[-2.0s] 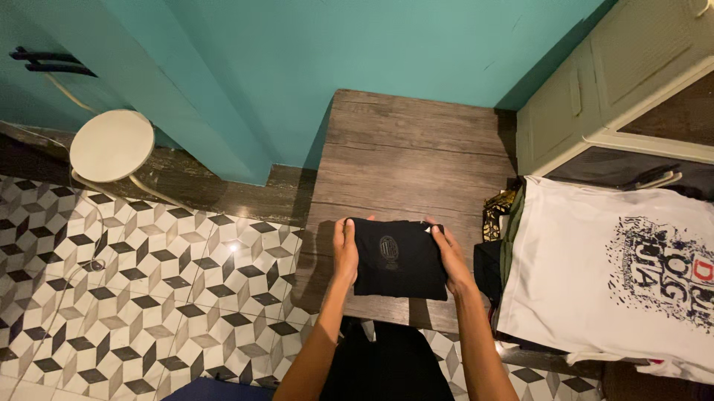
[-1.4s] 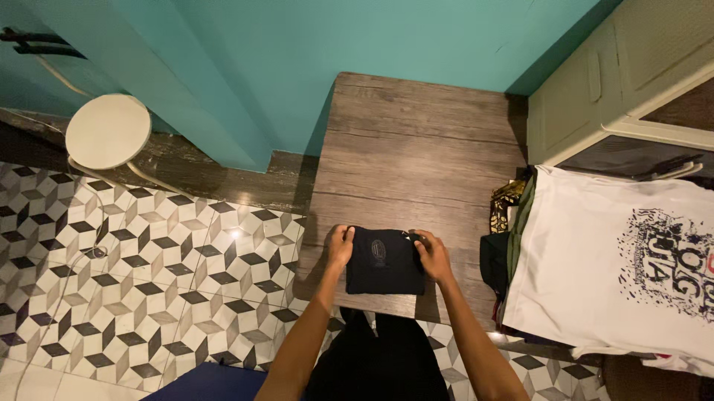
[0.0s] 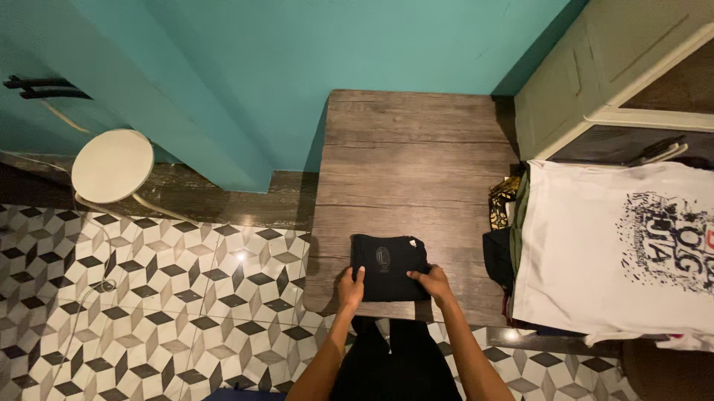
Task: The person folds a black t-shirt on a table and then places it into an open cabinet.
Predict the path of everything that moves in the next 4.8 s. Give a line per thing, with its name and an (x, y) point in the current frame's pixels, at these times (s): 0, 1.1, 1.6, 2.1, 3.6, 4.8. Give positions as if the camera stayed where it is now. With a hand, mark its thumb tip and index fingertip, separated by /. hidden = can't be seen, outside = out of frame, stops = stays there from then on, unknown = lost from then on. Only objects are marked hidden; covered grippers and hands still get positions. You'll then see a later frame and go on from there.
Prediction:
folded black t-shirt: (389, 268) (541, 281) (691, 317) outside outside outside
left hand: (363, 263)/(351, 262) (464, 262)/(458, 265) (562, 280)/(546, 270) (591, 283)/(580, 275) (669, 255)/(656, 248) outside
right hand: (407, 273)/(417, 271) (544, 281)/(530, 269) (657, 307)/(629, 289) (670, 308)/(644, 291) outside outside

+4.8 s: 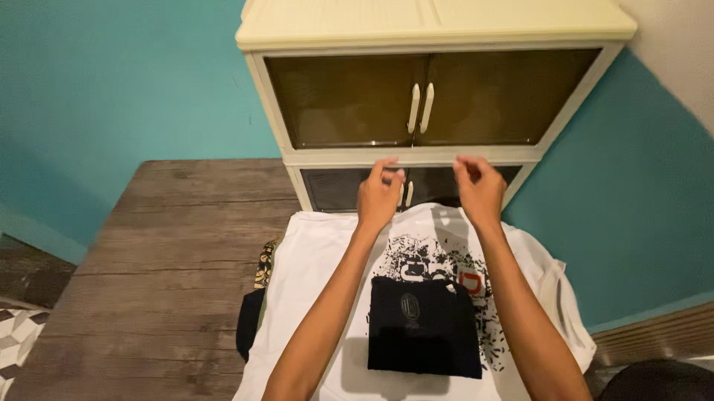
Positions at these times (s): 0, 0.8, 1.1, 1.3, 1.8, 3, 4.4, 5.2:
folded black t-shirt: (423, 327) (423, 327) (423, 327) (423, 327) (423, 327) (423, 327) (445, 319) (404, 243)
smoky translucent cabinet door: (346, 100) (353, 86) (309, 111) (279, 130) (238, 141) (248, 161) stops
smoky translucent cabinet door: (502, 98) (498, 85) (528, 104) (558, 125) (613, 147) (607, 166) stops
left hand: (401, 172)/(395, 159) (416, 122)/(406, 107) (361, 183)/(339, 171) (294, 198)/(273, 187) (213, 201)/(195, 192) (282, 307)/(270, 298) (405, 320)/(404, 303) (362, 255)/(361, 233)
right hand: (457, 164)/(460, 159) (428, 113)/(432, 110) (474, 168)/(491, 166) (535, 189)/(552, 187) (611, 233)/(626, 221) (500, 320)/(501, 315) (476, 342)/(479, 315) (474, 264)/(454, 242)

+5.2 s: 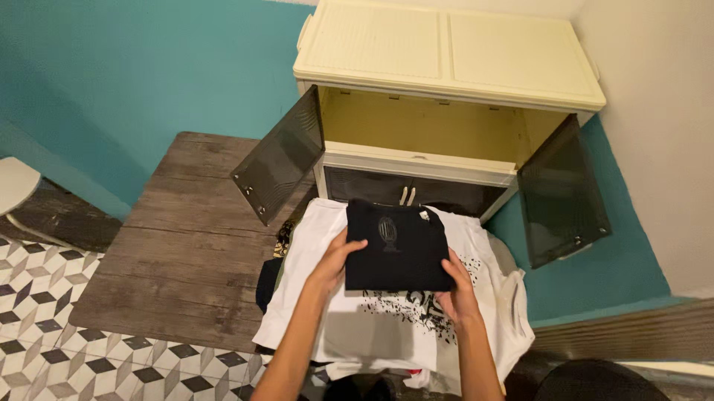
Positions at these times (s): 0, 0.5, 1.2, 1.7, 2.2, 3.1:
folded black t-shirt: (397, 247) (379, 155) (370, 113) (374, 68) (369, 47) (356, 67)
left hand: (365, 243)/(366, 225) (336, 160)/(340, 143) (339, 129)/(328, 101) (340, 75)/(339, 50) (337, 46)/(342, 28) (361, 78)/(349, 62)
right hand: (446, 261)/(435, 241) (409, 171)/(412, 152) (398, 120)/(397, 105) (403, 80)/(402, 61) (392, 58)/(400, 36) (368, 99)/(366, 66)

